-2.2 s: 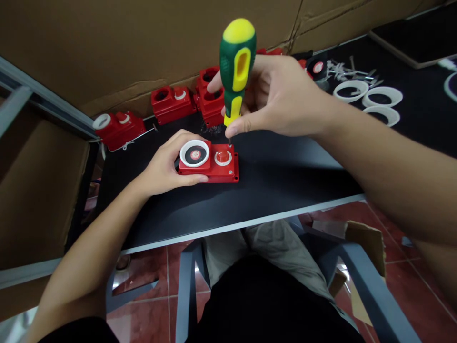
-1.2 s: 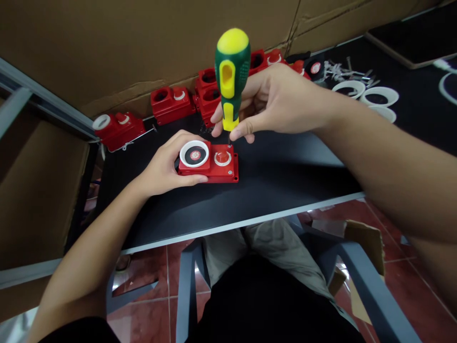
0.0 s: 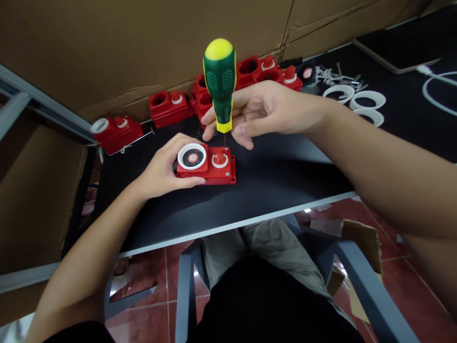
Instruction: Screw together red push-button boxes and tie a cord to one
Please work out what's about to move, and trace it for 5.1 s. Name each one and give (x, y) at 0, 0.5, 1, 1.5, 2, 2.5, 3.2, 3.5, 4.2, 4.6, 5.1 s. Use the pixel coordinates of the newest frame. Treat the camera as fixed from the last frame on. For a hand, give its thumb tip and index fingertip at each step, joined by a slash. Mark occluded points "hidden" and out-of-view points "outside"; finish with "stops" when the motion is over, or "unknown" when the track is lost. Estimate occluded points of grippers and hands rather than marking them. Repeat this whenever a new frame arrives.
green and yellow screwdriver: (222, 95) (220, 94) (222, 91) (226, 90) (234, 93) (236, 91) (236, 90) (236, 93) (236, 92) (230, 91) (230, 93)
right hand: (230, 142)/(206, 133) (224, 136)/(223, 131) (218, 142)/(227, 119) (229, 98)/(212, 97) (222, 124)/(224, 96) (225, 118)/(215, 94) (228, 121)/(218, 95) (220, 137)/(227, 94) (223, 125)/(224, 102) (232, 123)/(212, 102) (227, 128)/(218, 108)

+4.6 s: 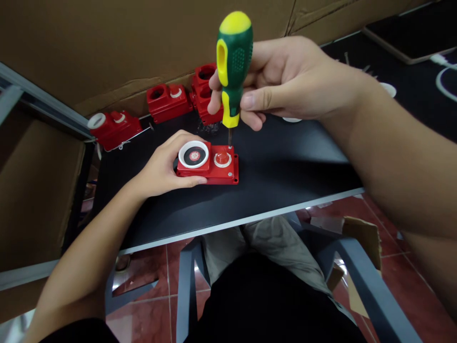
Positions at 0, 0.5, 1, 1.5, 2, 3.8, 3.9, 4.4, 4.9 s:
green and yellow screwdriver: (232, 81) (232, 83) (234, 79) (240, 75) (241, 75) (240, 96) (239, 94) (238, 89) (239, 88)
right hand: (234, 116)/(212, 94) (229, 121)/(219, 101) (218, 140)/(234, 95) (204, 127)/(232, 88) (208, 140)/(236, 87) (222, 105)/(233, 74) (231, 104)/(233, 78) (224, 115)/(242, 88) unknown

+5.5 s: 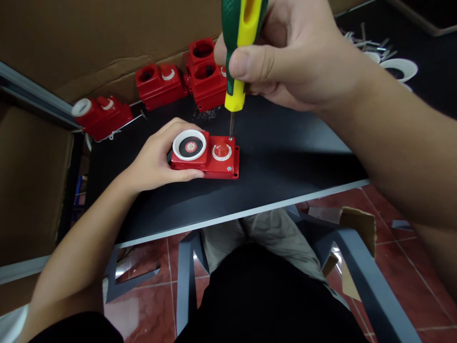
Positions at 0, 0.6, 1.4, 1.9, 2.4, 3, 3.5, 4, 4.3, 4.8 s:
green and yellow screwdriver: (239, 56) (241, 60) (244, 66) (236, 61) (237, 56) (238, 53) (233, 57) (236, 60) (239, 57) (240, 56)
right hand: (225, 75)/(219, 68) (232, 81)/(225, 72) (216, 93)/(227, 68) (209, 93)/(216, 67) (207, 94)/(224, 32) outside/(189, 2) (223, 13)/(218, 45) (222, 16)/(306, 30) (235, 48)/(269, 59) (235, 87)/(221, 82)

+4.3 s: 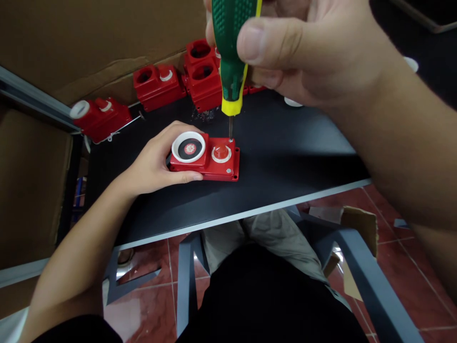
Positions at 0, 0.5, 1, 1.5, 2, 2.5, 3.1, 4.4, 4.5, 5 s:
red push-button box with white ring: (205, 158) (205, 158) (205, 158) (205, 158) (205, 158) (203, 157) (198, 156) (185, 141) stops
green and yellow screwdriver: (233, 58) (236, 56) (240, 57) (215, 64) (223, 64) (224, 41) (228, 74) (219, 117) (217, 121) (231, 123)
left hand: (206, 185)/(204, 139) (206, 185)/(203, 140) (207, 186)/(204, 140) (207, 186)/(204, 139) (206, 186)/(202, 140) (206, 187)/(200, 137) (185, 176)/(188, 134) (180, 157)/(185, 130) (188, 155)/(185, 128) (189, 150)/(184, 129)
right hand: (229, 49)/(265, 60) (231, 88)/(217, 83) (222, 90)/(225, 78) (224, 122)/(206, 115) (224, 133)/(207, 108) (215, 98)/(203, 86) (214, 125)/(221, 106) (221, 130)/(225, 126) (219, 130)/(223, 122) (235, 85)/(225, 88)

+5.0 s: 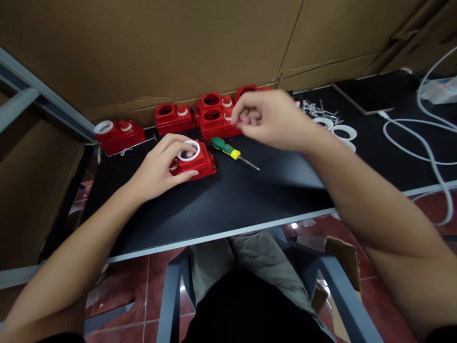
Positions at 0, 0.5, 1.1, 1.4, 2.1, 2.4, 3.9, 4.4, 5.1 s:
green and yellow screwdriver: (231, 152) (231, 152) (231, 152) (231, 152) (231, 152) (231, 152) (229, 152) (212, 98) (203, 122)
small silver screw: hidden hidden hidden (301, 143) (300, 142) (314, 118) (211, 167) stops
left hand: (196, 171)/(194, 154) (197, 171)/(196, 154) (195, 171)/(198, 155) (195, 172)/(199, 156) (197, 175)/(197, 145) (197, 175)/(198, 145) (202, 178)/(198, 154) stops
right hand: (238, 128)/(230, 129) (310, 127)/(300, 129) (306, 145)/(301, 146) (304, 145)/(299, 145) (300, 143)/(302, 144) (319, 127)/(318, 127) (230, 160)/(227, 148) (197, 99)/(206, 90) (160, 41)/(214, 123)

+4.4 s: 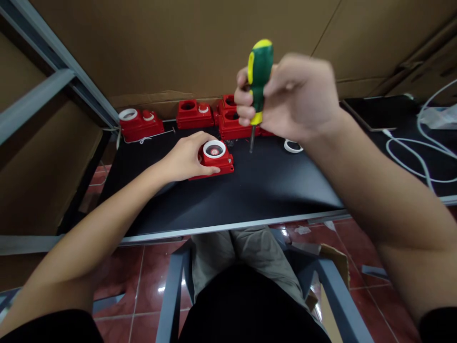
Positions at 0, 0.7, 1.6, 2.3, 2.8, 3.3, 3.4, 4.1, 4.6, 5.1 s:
green and yellow screwdriver: (258, 93) (251, 111) (260, 114) (263, 110) (262, 111) (239, 121) (245, 116) (246, 117) (239, 123) (240, 121)
right hand: (246, 92)/(246, 86) (245, 37)/(249, 117) (242, 57)/(252, 120) (314, 18)/(257, 114) (310, 18)/(257, 117) (233, 69)/(234, 100) (256, 46)/(233, 104) (264, 50)/(228, 105) (245, 88)/(231, 112) (247, 64)/(226, 111)

